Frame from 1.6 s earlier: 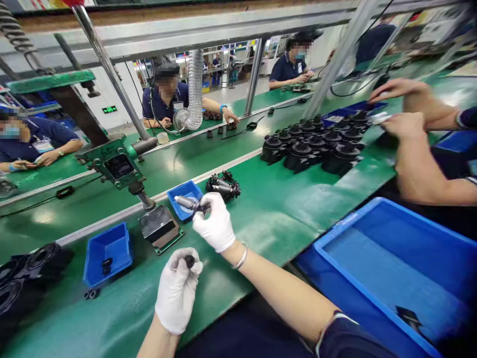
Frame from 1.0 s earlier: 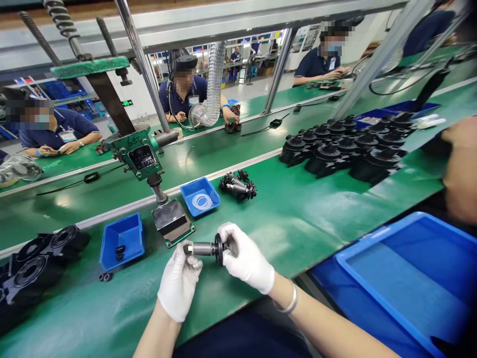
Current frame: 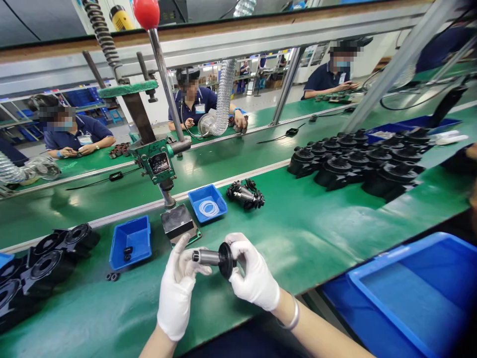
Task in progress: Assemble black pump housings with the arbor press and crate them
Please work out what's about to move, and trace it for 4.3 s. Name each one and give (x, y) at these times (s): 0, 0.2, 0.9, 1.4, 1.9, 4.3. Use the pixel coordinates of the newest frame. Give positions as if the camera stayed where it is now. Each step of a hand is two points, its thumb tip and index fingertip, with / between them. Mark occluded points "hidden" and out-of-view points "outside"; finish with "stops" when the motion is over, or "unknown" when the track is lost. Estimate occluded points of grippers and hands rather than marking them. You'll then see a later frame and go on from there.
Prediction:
metal rotor with black impeller: (215, 259) (214, 258) (215, 264) (215, 264) (209, 266) (227, 253)
small black bushing: (196, 256) (195, 255) (194, 261) (195, 262) (188, 265) (210, 249)
left hand: (199, 266)/(187, 235) (197, 259)/(188, 236) (187, 257)/(182, 242) (205, 282)/(189, 250) (187, 269)/(177, 242) (198, 297)/(201, 275)
right hand: (233, 271)/(234, 257) (233, 270)/(234, 258) (229, 274)/(235, 264) (229, 275)/(234, 265) (227, 278)/(230, 267) (236, 257)/(240, 247)

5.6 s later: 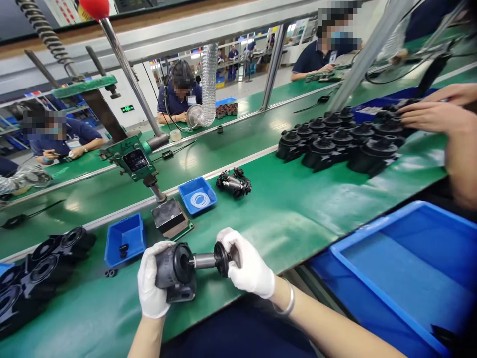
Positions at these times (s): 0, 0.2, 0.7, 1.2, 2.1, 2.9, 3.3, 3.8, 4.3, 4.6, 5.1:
metal rotor with black impeller: (212, 260) (210, 262) (209, 265) (203, 256) (196, 246) (199, 245) (206, 236) (204, 239) (201, 242) (196, 243) (199, 245)
black pump housing: (175, 271) (181, 271) (187, 269) (196, 257) (196, 253) (197, 257) (204, 235) (211, 238) (203, 253) (195, 250) (200, 250)
left hand: (153, 257)/(165, 250) (165, 261)/(172, 254) (177, 268)/(183, 254) (189, 231)/(195, 229) (207, 262)/(178, 232) (204, 259)/(187, 238) unknown
right hand: (229, 266)/(230, 255) (228, 271)/(224, 258) (216, 279)/(211, 263) (198, 263)/(187, 246) (199, 266)/(188, 229) (192, 287)/(188, 255) (206, 249)/(205, 230) (209, 248)/(207, 232) (201, 287)/(195, 256) (207, 243)/(200, 223) (225, 221)/(215, 228)

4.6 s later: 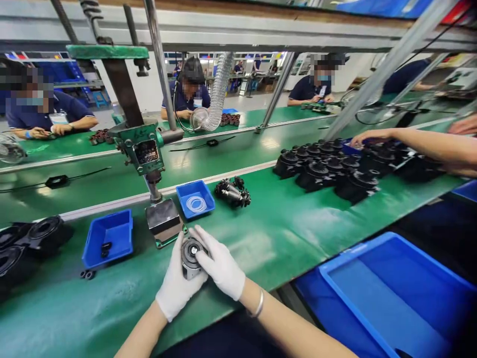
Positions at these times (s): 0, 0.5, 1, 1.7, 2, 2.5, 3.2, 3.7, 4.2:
white O-ring: hidden hidden hidden hidden hidden hidden hidden (194, 205) (189, 229)
left hand: (204, 271)/(181, 235) (204, 269)/(180, 234) (203, 270)/(179, 235) (202, 270)/(179, 237) (204, 271)/(180, 238) (203, 270)/(179, 237) (202, 269)/(180, 236) (203, 271)/(180, 236) (186, 261)/(173, 234)
right hand: (206, 253)/(200, 229) (228, 231)/(216, 236) (210, 238)/(200, 230) (194, 210)/(199, 206) (192, 209)/(196, 205) (197, 205)/(200, 202) (196, 206)/(201, 203) (193, 206)/(198, 203) (199, 225)/(197, 226)

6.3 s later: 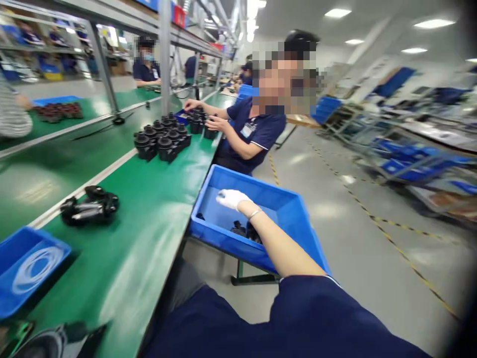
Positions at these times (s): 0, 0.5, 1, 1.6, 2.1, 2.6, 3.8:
black pump housing: (60, 343) (53, 356) outside outside outside outside outside
black pump cover with spout: hidden (233, 218) (146, 258) (71, 306) (44, 335) outside outside
right hand: (217, 198)/(221, 200) (229, 209)/(230, 207) (126, 245)/(129, 243) (69, 333)/(59, 295) (44, 327)/(18, 323) outside outside

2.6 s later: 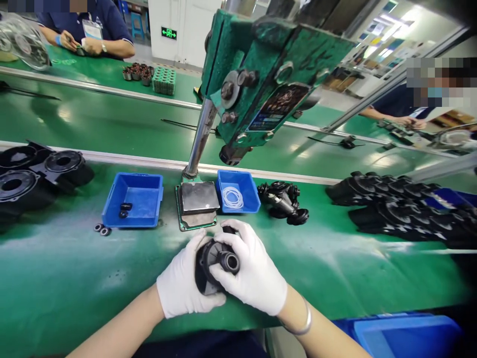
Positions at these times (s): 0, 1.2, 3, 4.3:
black pump housing: (204, 273) (200, 271) (201, 186) (197, 190)
black pump cover with spout: (221, 264) (220, 261) (215, 172) (219, 184)
arbor press lever with red knob: hidden outside hidden (395, 68)
left hand: (219, 294)/(209, 231) (212, 277)/(215, 243) (218, 202)/(206, 162) (220, 226)/(208, 171)
right hand: (217, 265)/(217, 241) (209, 272)/(214, 236) unknown

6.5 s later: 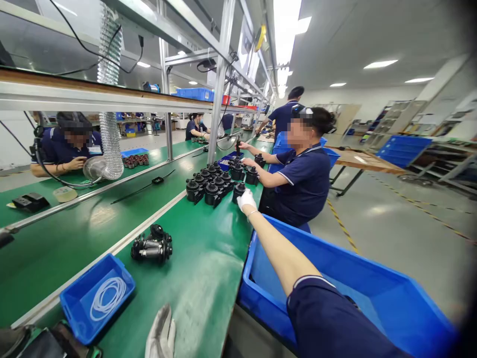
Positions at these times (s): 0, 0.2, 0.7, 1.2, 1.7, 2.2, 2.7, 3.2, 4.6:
black pump housing: (239, 196) (220, 197) hidden hidden hidden hidden hidden hidden hidden
black pump cover with spout: (239, 188) (220, 190) hidden hidden hidden hidden hidden hidden hidden
metal rotor with black impeller: hidden hidden (146, 243) (159, 293) outside outside outside outside outside
left hand: (151, 327)/(162, 311) (153, 328)/(164, 310) (148, 346)/(159, 314) outside/(122, 324) outside outside outside outside outside
right hand: (240, 191)/(234, 189) (217, 193)/(210, 193) (154, 251)/(143, 253) (130, 291)/(124, 272) (129, 339)/(115, 339) (127, 352)/(116, 351) outside/(122, 355) outside outside

